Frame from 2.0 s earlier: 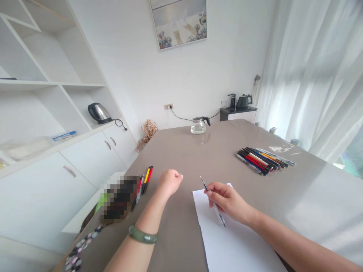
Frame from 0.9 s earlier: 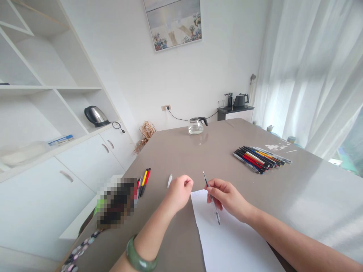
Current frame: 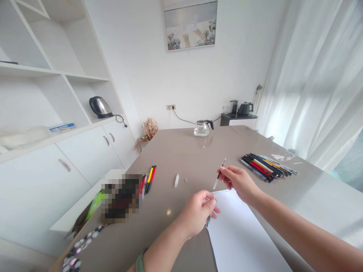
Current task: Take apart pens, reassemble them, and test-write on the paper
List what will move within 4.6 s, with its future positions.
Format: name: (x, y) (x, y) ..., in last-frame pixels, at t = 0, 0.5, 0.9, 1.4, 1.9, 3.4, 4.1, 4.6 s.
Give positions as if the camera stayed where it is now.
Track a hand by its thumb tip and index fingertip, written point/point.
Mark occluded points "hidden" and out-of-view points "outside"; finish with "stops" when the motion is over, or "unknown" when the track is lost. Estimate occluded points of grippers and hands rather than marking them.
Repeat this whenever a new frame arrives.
clear pen barrel with clip: (209, 216) (205, 227) (205, 227) (204, 192) (207, 179) (206, 189) (187, 178) (186, 177)
black ink refill: (220, 174) (196, 181) (196, 182) (197, 178) stops
left hand: (216, 202)/(217, 203) (218, 221)/(218, 219) (219, 220)/(219, 219) (204, 188)/(205, 183) (191, 177)/(202, 181) (211, 193)/(211, 196) (196, 181)/(198, 183) (194, 179)/(196, 182)
right hand: (222, 170)/(218, 176) (196, 175)/(198, 178) (194, 174)/(198, 178) (212, 180)/(210, 186) (221, 179)/(219, 182) (215, 186)/(212, 184) (216, 181)/(214, 180) (208, 182)/(209, 185)

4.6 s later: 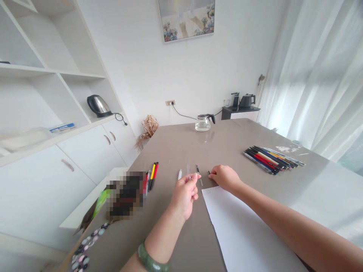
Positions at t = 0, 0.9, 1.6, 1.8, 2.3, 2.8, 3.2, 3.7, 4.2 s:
clear pen barrel with clip: (189, 172) (203, 179) (203, 177) (204, 176) (209, 179) (236, 161) (235, 166) (234, 167) (237, 166)
left hand: (197, 174)/(200, 177) (209, 182)/(211, 190) (208, 181)/(211, 185) (207, 180)/(211, 186) (206, 179)/(210, 188) (213, 186)/(218, 195) (232, 223)/(229, 209) (231, 226)/(229, 212) (229, 226)/(227, 214)
right hand: (212, 176)/(213, 179) (219, 183)/(212, 186) (225, 173)/(228, 181) (226, 172)/(227, 179) (217, 182)/(214, 187) (237, 160)/(234, 163) (236, 168)/(239, 174) (234, 168)/(239, 174) (236, 167)/(239, 168)

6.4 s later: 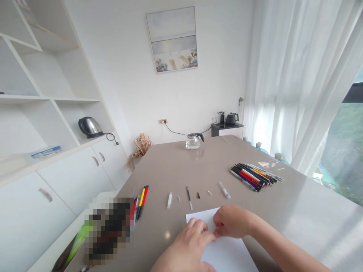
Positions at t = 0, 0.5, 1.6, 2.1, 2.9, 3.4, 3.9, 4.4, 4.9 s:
clear pen barrel with clip: (225, 190) (225, 190) (225, 190) (227, 184) (220, 184) (193, 205) (190, 208) (191, 208) (198, 206)
small translucent pen cam: (209, 193) (209, 193) (209, 193) (209, 193) (209, 193) (209, 193) (209, 193) (210, 192) (201, 197)
left hand: outside/(217, 245) (209, 248)/(213, 243) (210, 247)/(212, 240) unknown
right hand: (219, 234)/(222, 232) (218, 229)/(223, 231) (229, 182)/(232, 188) (229, 189)/(234, 189) (222, 187)/(226, 193) (202, 218)/(203, 222) (214, 190)/(214, 192) (211, 191)/(211, 195) (204, 197)/(202, 198)

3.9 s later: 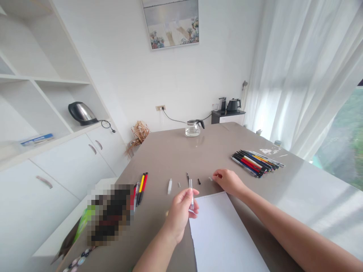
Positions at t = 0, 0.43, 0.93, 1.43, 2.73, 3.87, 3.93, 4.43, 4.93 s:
clear pen barrel with clip: (192, 195) (193, 195) (200, 193) (201, 194) (181, 186) (192, 193) (192, 193) (183, 191) (191, 196)
small black pen plunger: (199, 181) (199, 181) (199, 181) (199, 181) (200, 182) (202, 166) (203, 166) (205, 166) (203, 170)
small translucent pen cam: (211, 179) (211, 178) (203, 184) (204, 186) hidden hidden hidden hidden hidden
left hand: (191, 191)/(199, 195) (193, 191)/(200, 196) (198, 194)/(203, 202) (198, 195)/(204, 205) (181, 185)/(183, 186) (191, 193)/(194, 193) (190, 192)/(195, 193) (181, 186)/(187, 187) (189, 192)/(197, 195)
right hand: (216, 177)/(216, 179) (213, 177)/(213, 181) (208, 184)/(205, 186) (207, 187)/(205, 186) (202, 184)/(201, 189) (207, 163)/(202, 168) (207, 163)/(203, 167) (207, 163)/(203, 167) (205, 167)/(201, 171)

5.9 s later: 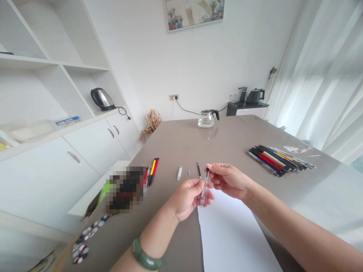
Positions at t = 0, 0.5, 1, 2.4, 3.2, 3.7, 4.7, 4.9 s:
clear pen barrel with clip: (204, 191) (204, 189) (204, 188) (185, 172) (201, 183) (201, 185) (197, 185) (185, 176)
black ink refill: (199, 171) (199, 171) (199, 171) (198, 169) (218, 149) (209, 162) (201, 166) (185, 155)
small black pen plunger: (207, 175) (206, 177) (204, 196) hidden hidden hidden hidden hidden
left hand: (204, 181)/(211, 188) (203, 180)/(211, 187) (204, 180)/(212, 186) (184, 169)/(187, 169) (200, 178)/(206, 180) (201, 178)/(208, 182) (197, 175)/(203, 179) (184, 168)/(190, 167)
right hand: (210, 166)/(211, 173) (208, 169)/(211, 175) (208, 169)/(209, 178) (202, 174)/(199, 172) (222, 145)/(220, 149) (212, 154)/(209, 161) (205, 164)/(204, 174) (205, 166)/(204, 173)

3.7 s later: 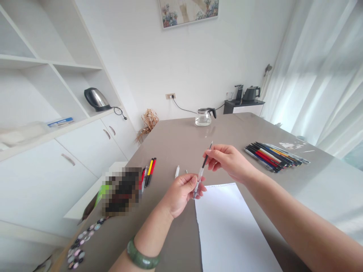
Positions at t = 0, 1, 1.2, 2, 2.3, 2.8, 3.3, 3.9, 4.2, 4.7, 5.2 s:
clear pen barrel with clip: (198, 184) (194, 184) (182, 175) (176, 173) (184, 178) (197, 186) (199, 187) (198, 187) (198, 187) (181, 175) (166, 166)
black ink refill: (205, 161) (197, 165) (181, 154) (176, 154) (186, 159) (202, 169) (206, 169) (204, 170) (203, 169) (182, 154) (165, 148)
small metal pen spring: (187, 172) hidden hidden hidden (207, 147) (216, 143) (213, 146) (210, 155) (206, 158) (182, 140) (164, 135)
left hand: (197, 177)/(205, 181) (193, 175)/(200, 178) (180, 167)/(186, 166) (174, 166)/(180, 165) (182, 170)/(190, 171) (198, 177)/(203, 181) (201, 179)/(206, 182) (200, 179)/(205, 182) (199, 178)/(204, 181) (181, 167)/(186, 165) (163, 161)/(168, 158)
right hand: (208, 153)/(205, 160) (201, 162)/(200, 172) (201, 165)/(201, 171) (190, 172)/(191, 173) (210, 152)/(207, 151) (219, 144)/(220, 147) (216, 147)/(215, 150) (212, 153)/(212, 155) (209, 156)/(208, 159) (202, 165)/(201, 166) (174, 170)/(181, 170)

